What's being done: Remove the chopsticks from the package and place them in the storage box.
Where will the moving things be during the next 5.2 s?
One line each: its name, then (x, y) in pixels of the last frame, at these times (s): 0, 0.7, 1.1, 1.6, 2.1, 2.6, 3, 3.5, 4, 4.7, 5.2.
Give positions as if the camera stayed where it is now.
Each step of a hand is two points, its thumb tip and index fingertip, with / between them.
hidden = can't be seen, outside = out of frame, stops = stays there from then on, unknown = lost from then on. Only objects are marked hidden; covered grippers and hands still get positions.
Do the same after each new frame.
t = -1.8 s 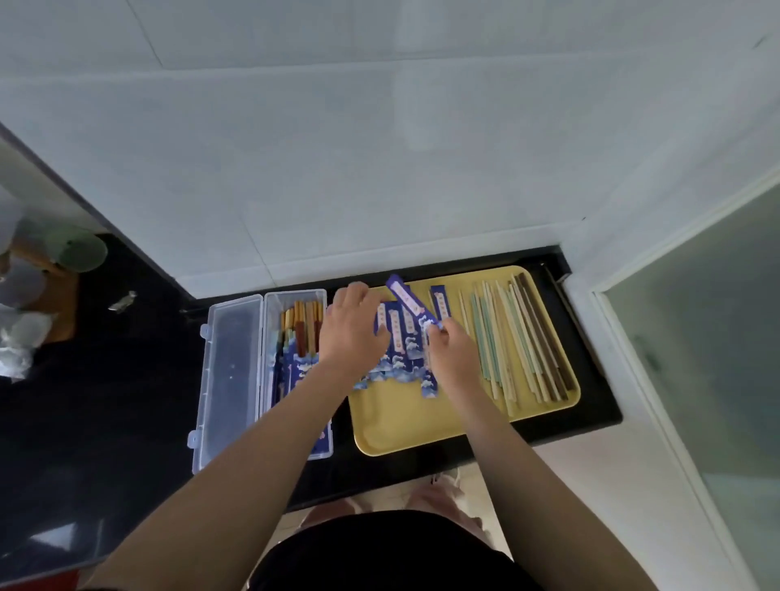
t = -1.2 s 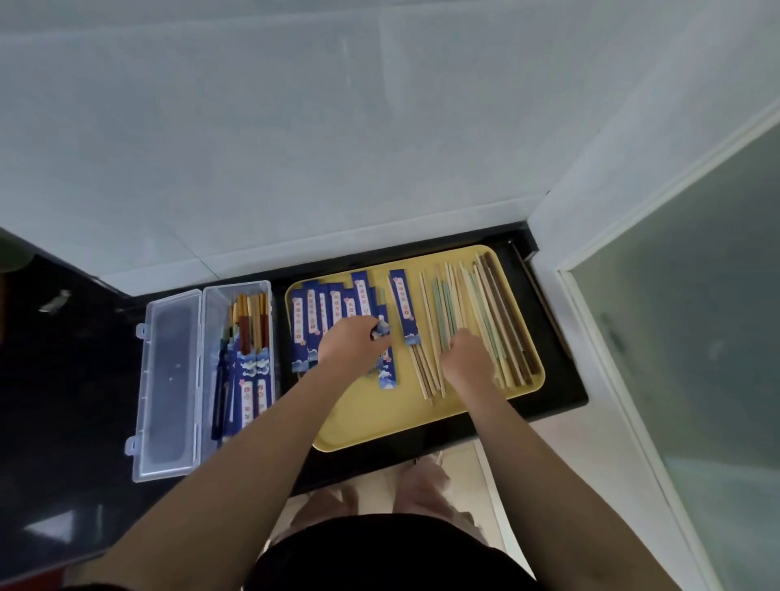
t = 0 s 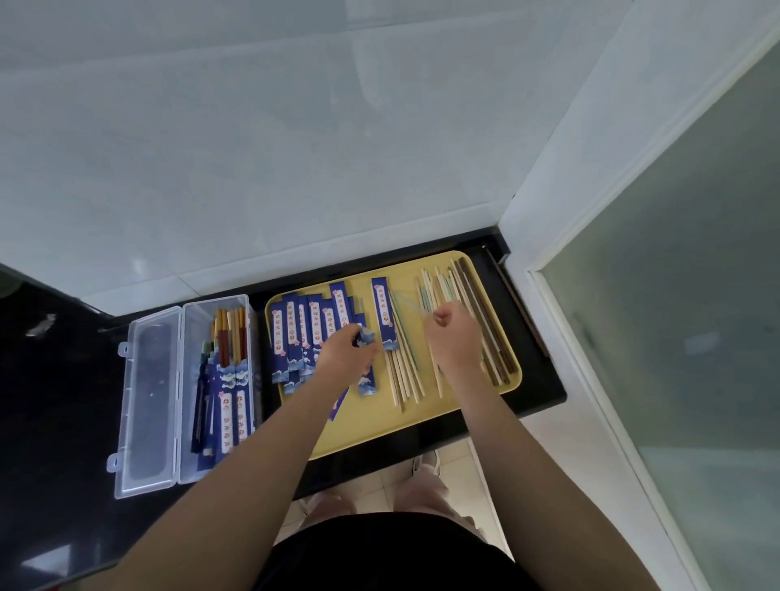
blue paper chopstick sleeve: (350, 377) (369, 351) (361, 366) (343, 372) (343, 368) (356, 355) (349, 363) (290, 378) (231, 410) (236, 395) (236, 395)
blue paper chopstick sleeve: hidden hidden hidden hidden hidden hidden hidden hidden (336, 315) (350, 309) (390, 337)
pale green chopstick: (427, 310) (421, 282) (377, 306) (362, 315) (361, 317) (381, 319) (377, 302) (303, 306) (273, 321) (234, 340) (234, 340)
pale green chopstick: hidden hidden hidden (430, 318) (451, 272) (416, 283) (386, 292) (306, 306) (276, 321) (237, 340) (237, 340)
left hand: (377, 343)/(371, 345) (403, 332)/(402, 334) (390, 320)/(383, 326) (374, 324)/(372, 328) (374, 336)/(367, 338) (388, 339)/(381, 341) (387, 319)/(375, 334) (293, 317)/(300, 327) (241, 339)/(248, 335) (296, 327)/(310, 327) (395, 337)/(387, 338)
right hand: (429, 315)/(432, 313) (449, 240)/(442, 243) (420, 307)/(420, 310) (418, 352)/(420, 351) (447, 266)/(448, 267) (450, 238)/(444, 239) (392, 274)/(398, 265) (333, 299)/(327, 294) (351, 344)/(358, 340) (365, 336)/(368, 341) (411, 329)/(409, 337)

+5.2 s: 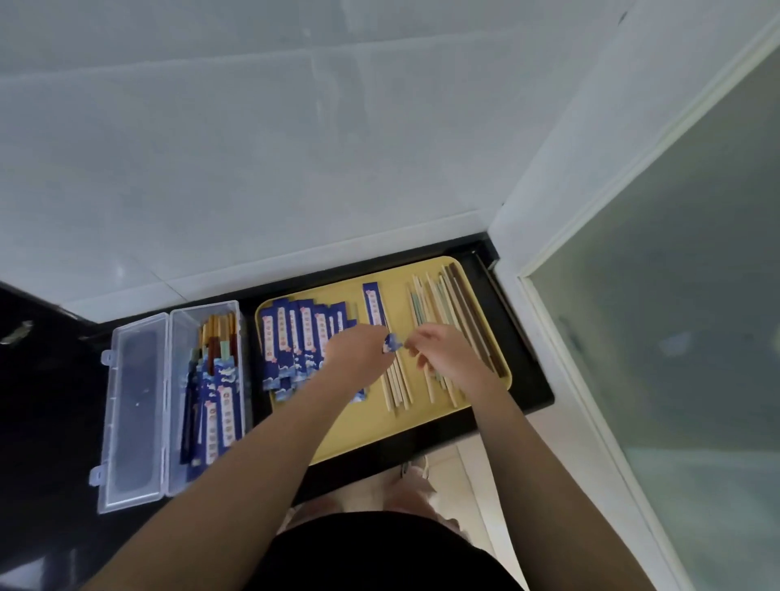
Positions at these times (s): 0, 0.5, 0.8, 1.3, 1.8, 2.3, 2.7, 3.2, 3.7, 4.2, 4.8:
blue paper chopstick sleeve: (385, 345) (385, 377) (384, 379) (376, 384) (369, 365) (359, 366) (356, 370) (351, 393) (355, 391) (352, 384) (319, 363)
pale green chopstick: (422, 314) (422, 314) (422, 314) (430, 331) (452, 260) (430, 284) (380, 316) (362, 335) (367, 343) (368, 345) (343, 304)
pale green chopstick: (417, 314) (417, 314) (417, 314) (417, 314) (417, 314) (417, 314) (417, 314) (412, 330) (422, 290) (413, 305) (348, 303)
left hand: (391, 346)/(383, 346) (403, 343)/(396, 354) (400, 343)/(392, 358) (398, 348)/(387, 358) (394, 345)/(389, 341) (393, 346)/(385, 350) (394, 333)/(382, 343) (367, 354)/(374, 359) (378, 357)/(370, 371) (380, 357)/(372, 365) (356, 322)/(347, 330)
right hand: (407, 337)/(404, 345) (435, 350)/(435, 351) (433, 355)/(436, 350) (434, 358)/(436, 360) (463, 260)/(466, 256) (447, 253)/(436, 259) (406, 296)/(405, 300) (424, 359)/(427, 359) (453, 271)/(450, 272) (444, 261)/(438, 265) (346, 314)/(351, 320)

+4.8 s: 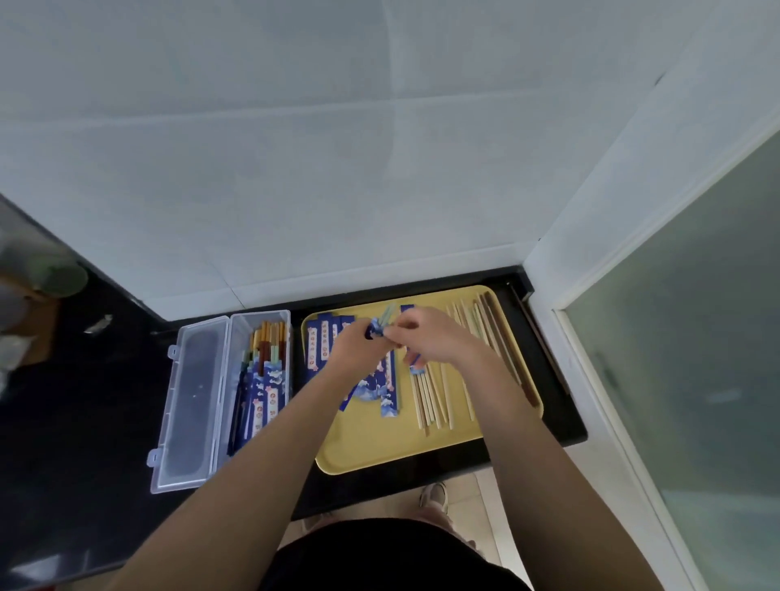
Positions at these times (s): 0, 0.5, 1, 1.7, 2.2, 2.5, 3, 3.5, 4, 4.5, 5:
blue paper chopstick sleeve: (360, 368) (291, 369) (249, 410) (268, 403) stops
blue paper chopstick sleeve: hidden hidden hidden (334, 337) (395, 357) (381, 373) (392, 381) (392, 370) (391, 370) (396, 393) (409, 403)
pale green chopstick: (384, 317) (316, 319) hidden hidden (268, 348) stops
pale green chopstick: (388, 317) (317, 319) hidden hidden (272, 348) stops
light wooden chopstick: hidden hidden (438, 363) (438, 363) (438, 363) (438, 363) (479, 316) (477, 311) (474, 310) (484, 315) (481, 318)
left hand: (394, 334)/(385, 342) (313, 332)/(316, 337) (267, 353)/(261, 343) (295, 345)/(297, 339) (404, 362)/(386, 366) (394, 383)/(383, 385) (407, 359)/(412, 360) (408, 374)/(402, 378) (407, 373)/(401, 377) (446, 358)/(434, 356) (439, 356)/(445, 371)
right hand: (387, 326)/(390, 333) (341, 326)/(319, 297) (343, 363)/(347, 365) (350, 363)/(350, 365) (437, 332)/(429, 336) (439, 390)/(441, 382) (495, 309)/(492, 310) (529, 271)/(512, 276) (526, 274)/(505, 275) (529, 285)/(518, 275) (513, 280)/(505, 277)

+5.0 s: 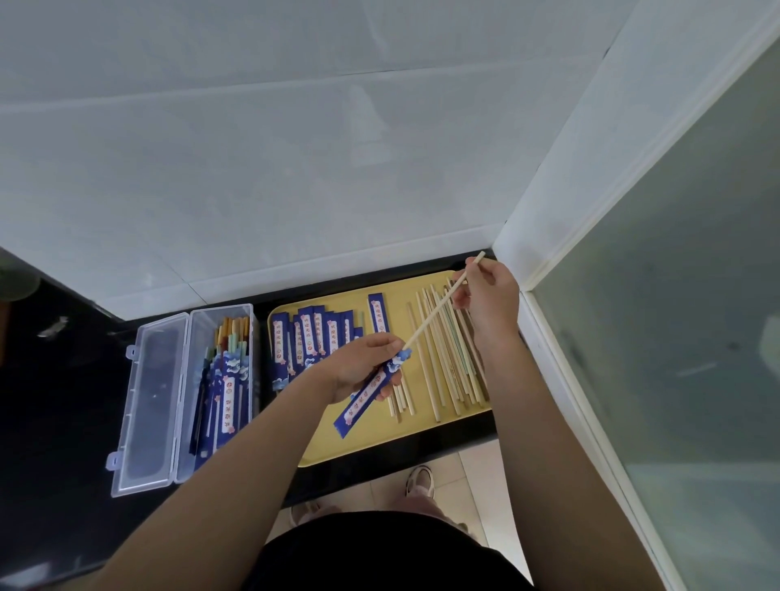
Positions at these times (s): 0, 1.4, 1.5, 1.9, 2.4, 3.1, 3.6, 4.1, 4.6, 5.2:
blue paper chopstick sleeve: (372, 392) (354, 411) (354, 409) (369, 363) (386, 358) (351, 380) (356, 368) (351, 370) (300, 378) (224, 417)
light wooden chopstick: (442, 303) (371, 344) (371, 342) (385, 290) (414, 278) (398, 313) (399, 310) (391, 292) (312, 293) (240, 334)
light wooden chopstick: (406, 386) (406, 386) (398, 347) (452, 279) (440, 285) (443, 289) (450, 282) (397, 292) (319, 294) (245, 334)
left hand: (400, 344)/(408, 358) (364, 380)/(371, 382) (362, 378)/(370, 380) (379, 325)/(386, 329) (405, 318)/(408, 324) (365, 346)/(376, 355) (368, 342)/(372, 353) (373, 325)/(378, 348) (311, 325)/(310, 329) (227, 364)/(223, 354)
right hand: (473, 263)/(465, 261) (405, 385)/(410, 387) (403, 382)/(412, 385) (468, 284)/(467, 282) (452, 251)/(443, 263) (473, 265)/(461, 263) (482, 260)/(470, 259) (394, 297)/(398, 284) (372, 321)/(367, 317) (337, 373)/(351, 359)

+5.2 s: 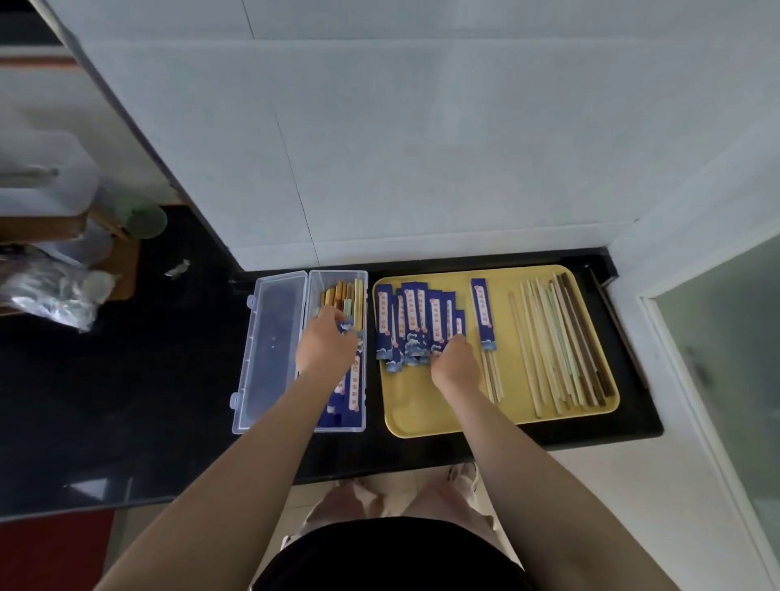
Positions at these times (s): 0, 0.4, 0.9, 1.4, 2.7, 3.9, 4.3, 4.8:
blue paper chopstick sleeve: (436, 322) (464, 303) (464, 329) (446, 363) (469, 342) (503, 351) (480, 373) (471, 378)
light wooden chopstick: (496, 368) (496, 368) (496, 368) (496, 368) (552, 305) (559, 288) (511, 311) (491, 311)
light wooden chopstick: hidden hidden hidden hidden (580, 358) (580, 358) (580, 358) (568, 327)
left hand: (347, 328)/(344, 317) (394, 308)/(396, 296) (468, 334)/(458, 338) (457, 339)/(444, 354) (486, 330)/(489, 329) (550, 313)/(544, 332) (505, 340)/(510, 350) (488, 344)/(492, 355)
right hand: (437, 354)/(450, 342) (473, 335)/(465, 343) (512, 331)/(506, 338) (492, 366)/(501, 370) (569, 260)/(554, 260) (570, 288)/(549, 291) (554, 348)/(547, 349) (533, 360)/(538, 361)

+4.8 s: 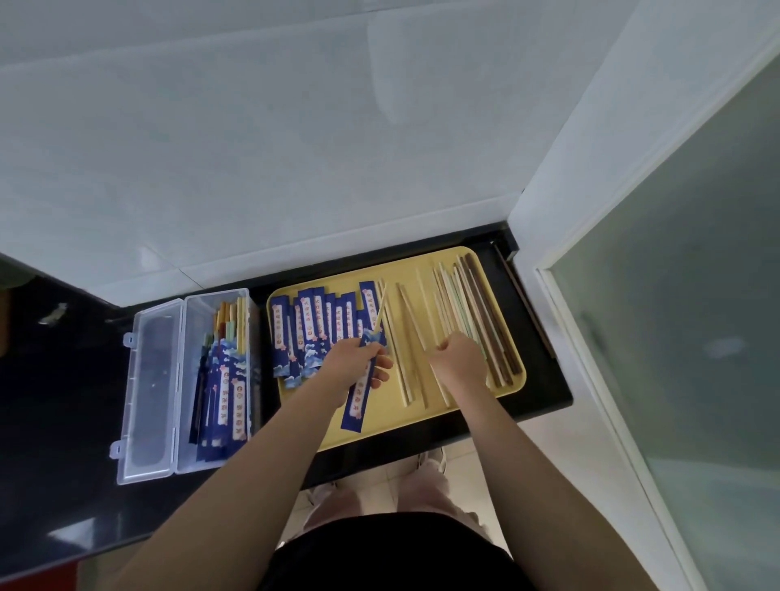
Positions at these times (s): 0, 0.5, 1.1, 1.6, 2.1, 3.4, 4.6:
blue paper chopstick sleeve: (362, 383) (385, 302) (348, 358) (357, 348) (354, 360) (215, 408) (223, 386)
blue paper chopstick sleeve: hidden hidden hidden hidden hidden (307, 325) (339, 358)
light wooden chopstick: (380, 308) (433, 264) (400, 280) (389, 306) (408, 281) (203, 328) (205, 333)
light wooden chopstick: (417, 327) (451, 309) (446, 281) (453, 265) (419, 281) (200, 329) (218, 321)
left hand: (376, 345)/(384, 355) (403, 298)/(394, 311) (373, 323)/(379, 334) (369, 328)/(373, 344) (375, 322)/(384, 342) (215, 368)/(216, 361) (354, 338)/(348, 339)
right hand: (434, 350)/(438, 351) (431, 294)/(431, 293) (473, 252)/(458, 253) (483, 240)/(468, 240) (417, 276)/(410, 280) (308, 351)/(325, 338) (395, 353)/(405, 349)

